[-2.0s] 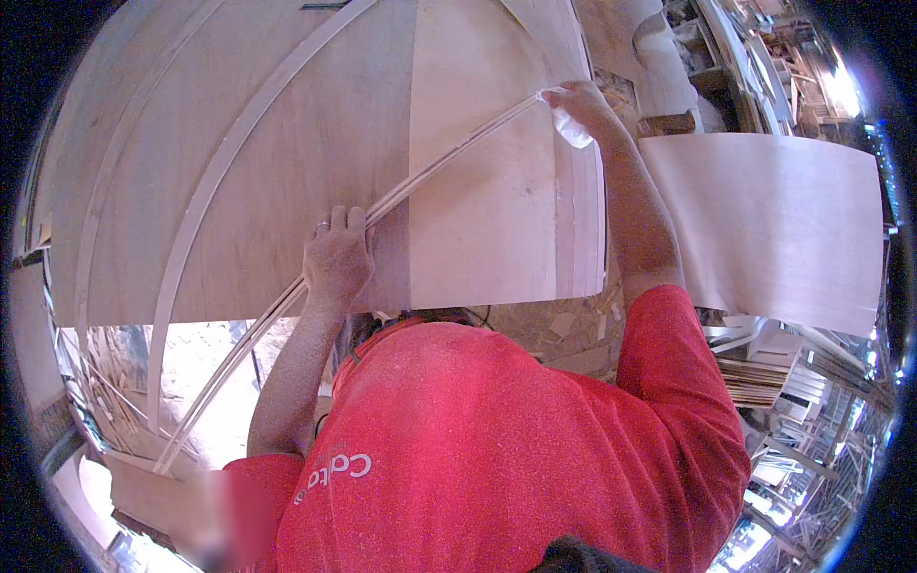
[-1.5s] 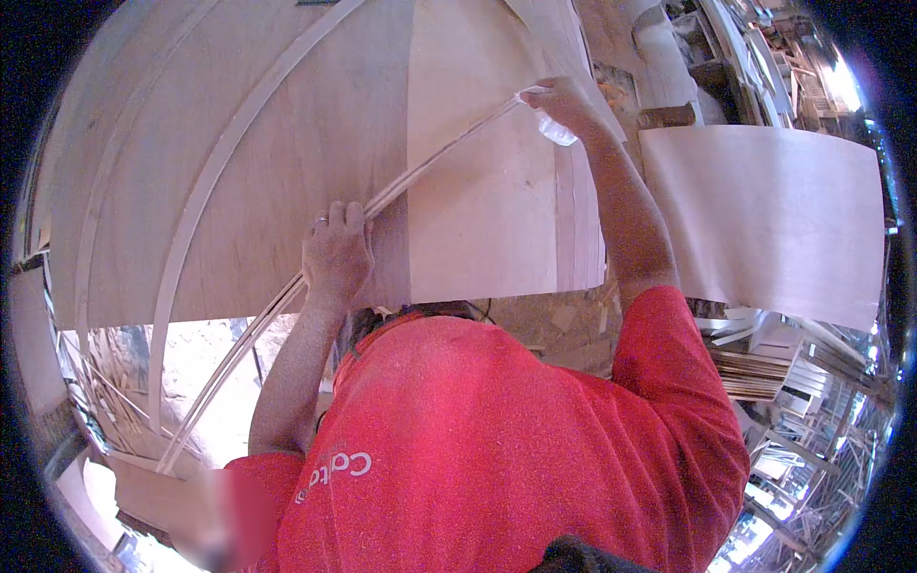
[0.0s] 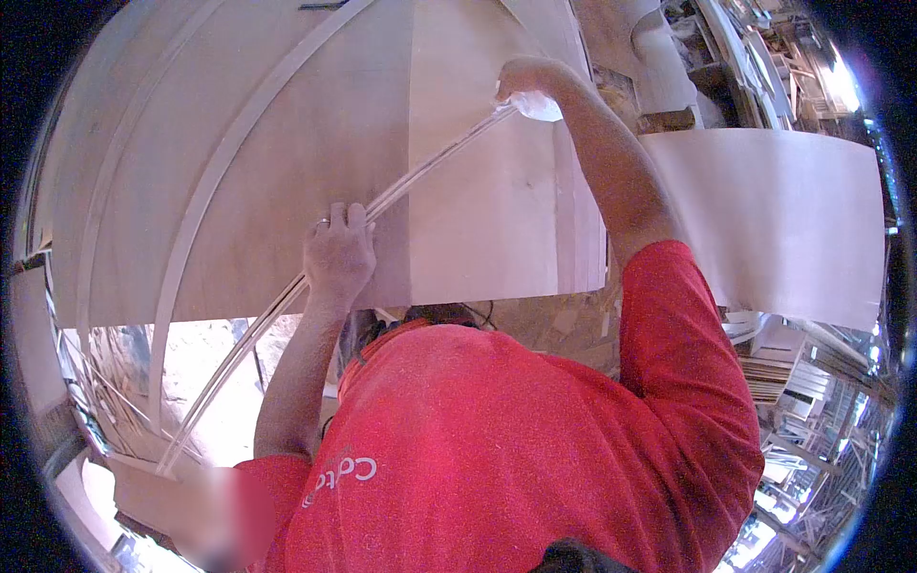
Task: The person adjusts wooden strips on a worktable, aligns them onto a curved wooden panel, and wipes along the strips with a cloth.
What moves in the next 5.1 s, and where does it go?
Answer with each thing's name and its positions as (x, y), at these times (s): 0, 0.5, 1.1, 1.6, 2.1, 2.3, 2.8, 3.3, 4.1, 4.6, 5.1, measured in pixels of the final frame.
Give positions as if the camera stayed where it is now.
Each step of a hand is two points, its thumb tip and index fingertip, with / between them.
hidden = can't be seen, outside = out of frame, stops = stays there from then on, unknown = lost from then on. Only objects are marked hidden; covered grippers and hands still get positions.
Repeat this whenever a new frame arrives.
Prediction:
white plastic glue bag: (536, 105) (558, 117) (549, 127) (535, 137) (550, 128) (526, 140) (483, 157) (510, 137) (555, 137) (540, 162) (519, 156)
right hand: (501, 99)/(504, 88) (520, 101)/(523, 96) (534, 95)/(539, 98) (519, 104)/(523, 103) (540, 95)/(546, 96) (511, 108)/(516, 106) (464, 147)/(464, 139) (505, 120)/(508, 115) (597, 127)/(567, 111) (543, 152)/(521, 131) (507, 156)/(506, 142)

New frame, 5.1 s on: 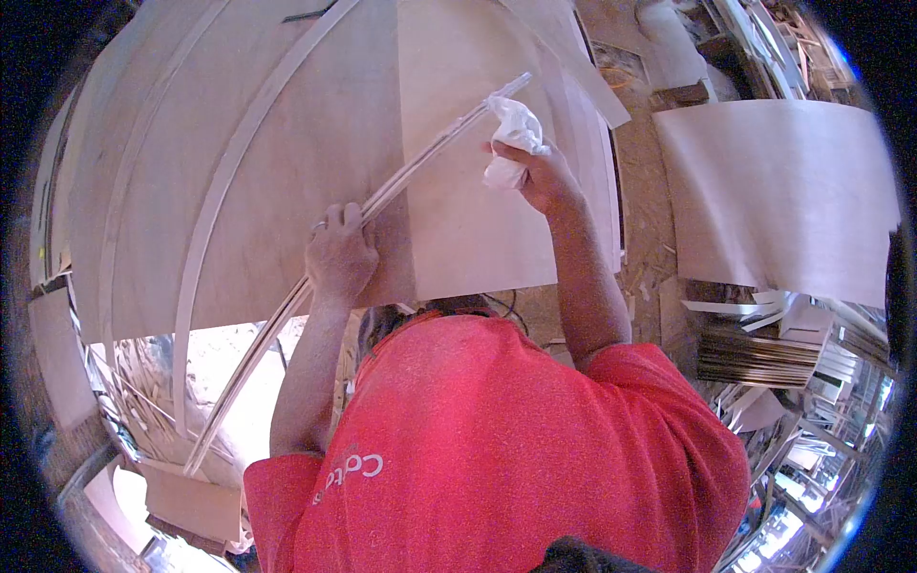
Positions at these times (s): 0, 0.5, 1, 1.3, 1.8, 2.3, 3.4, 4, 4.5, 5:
bundle of thin wooden strips: (368, 211) (369, 210) (369, 209) (371, 211) (362, 219) (352, 226) (346, 235) stops
white plastic glue bag: (512, 142) (510, 154) (516, 150) (515, 142) (524, 135) (526, 113) (528, 118) (501, 134) (467, 154) (435, 176)
right hand: (497, 144)/(498, 129) (500, 129)/(493, 130) (507, 128)/(499, 129) (503, 105)/(499, 117) (503, 113)/(517, 107) (506, 107)/(511, 96) (499, 106)/(506, 95) (467, 128)/(469, 121) (435, 156)/(445, 145) (413, 170)/(421, 160)

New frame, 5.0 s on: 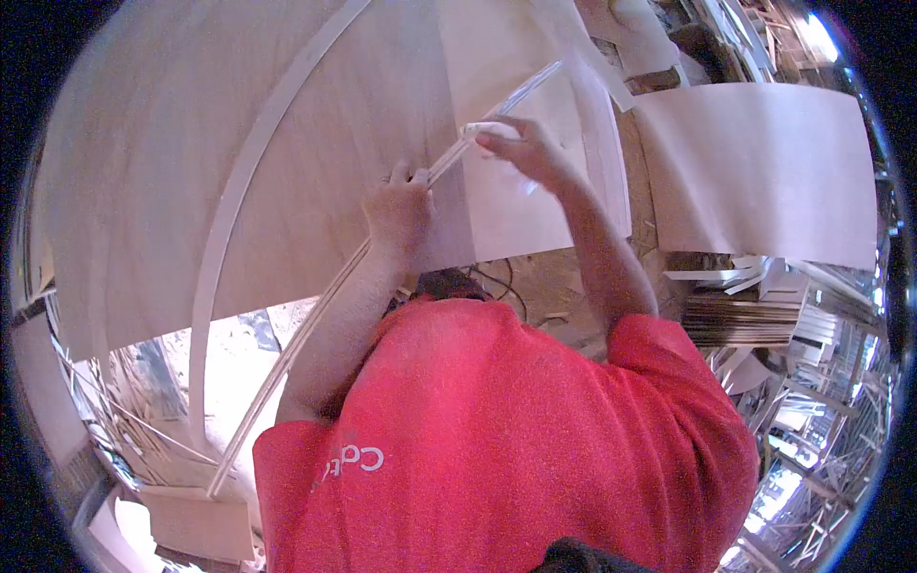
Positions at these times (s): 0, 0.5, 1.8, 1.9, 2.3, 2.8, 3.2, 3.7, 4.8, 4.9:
bundle of thin wooden strips: (403, 205) (404, 203) (412, 176) (414, 174) (417, 168) stops
white plastic glue bag: (496, 143) (454, 184) (530, 79) (533, 74) (535, 75) (518, 65) (509, 80) (530, 72) (502, 95) (501, 97)
left hand: (427, 193)/(418, 184) (424, 205)/(407, 193) (419, 195)/(400, 179) (431, 171)/(410, 159) (447, 131)/(434, 131) (452, 129)/(439, 128) (445, 135)/(438, 135) stops
right hand: (479, 136)/(478, 129) (442, 161)/(445, 159) (502, 63)/(506, 59) (502, 61)/(506, 56) (505, 61)/(508, 56) (491, 63)/(492, 46) (480, 80)/(481, 69) (495, 62)/(496, 55) (471, 90)/(473, 77) (467, 94)/(469, 83)

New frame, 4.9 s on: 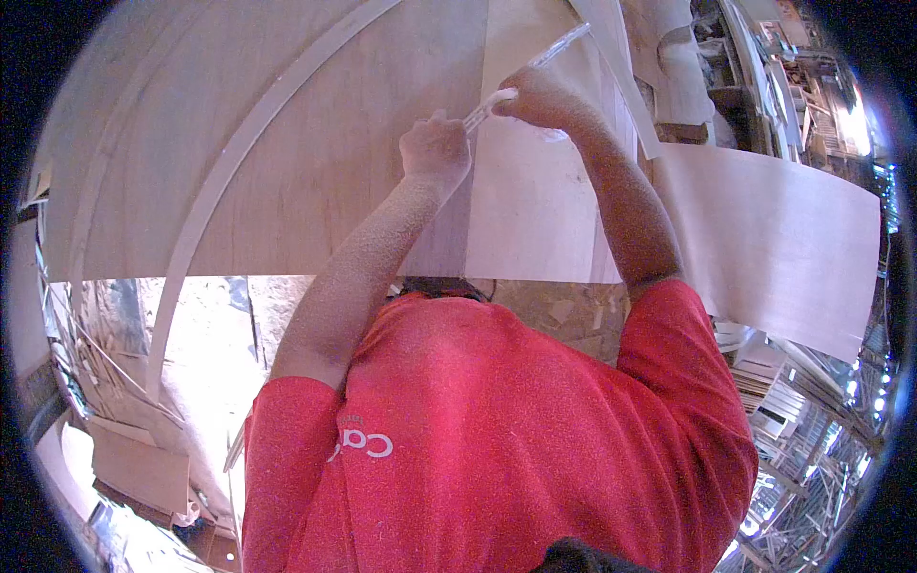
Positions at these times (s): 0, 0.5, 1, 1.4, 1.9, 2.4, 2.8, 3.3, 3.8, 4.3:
bundle of thin wooden strips: (430, 168) (416, 178) (408, 195) (407, 195) (401, 199) (399, 201) (399, 202) (393, 209) (396, 208) (412, 114)
white plastic glue bag: (529, 119) (539, 128) (521, 131) (508, 139) (476, 159) (514, 135) (500, 148) (463, 181) (571, 160) (594, 171)
left hand: (461, 138)/(451, 138) (417, 218)/(395, 191) (384, 239)/(373, 232) (381, 238)/(370, 237) (385, 238)/(374, 234) (379, 238)/(370, 235) (358, 268)/(351, 260) (357, 268)/(350, 257) (337, 309)/(323, 299) (347, 255)/(339, 247)
right hand: (496, 107)/(501, 96) (505, 117)/(507, 100) (491, 126)/(500, 109) (479, 130)/(487, 112) (451, 157)/(461, 136) (480, 130)/(493, 115) (470, 143)/(480, 123) (433, 175)/(441, 153) (547, 139)/(557, 141) (579, 146)/(579, 148)

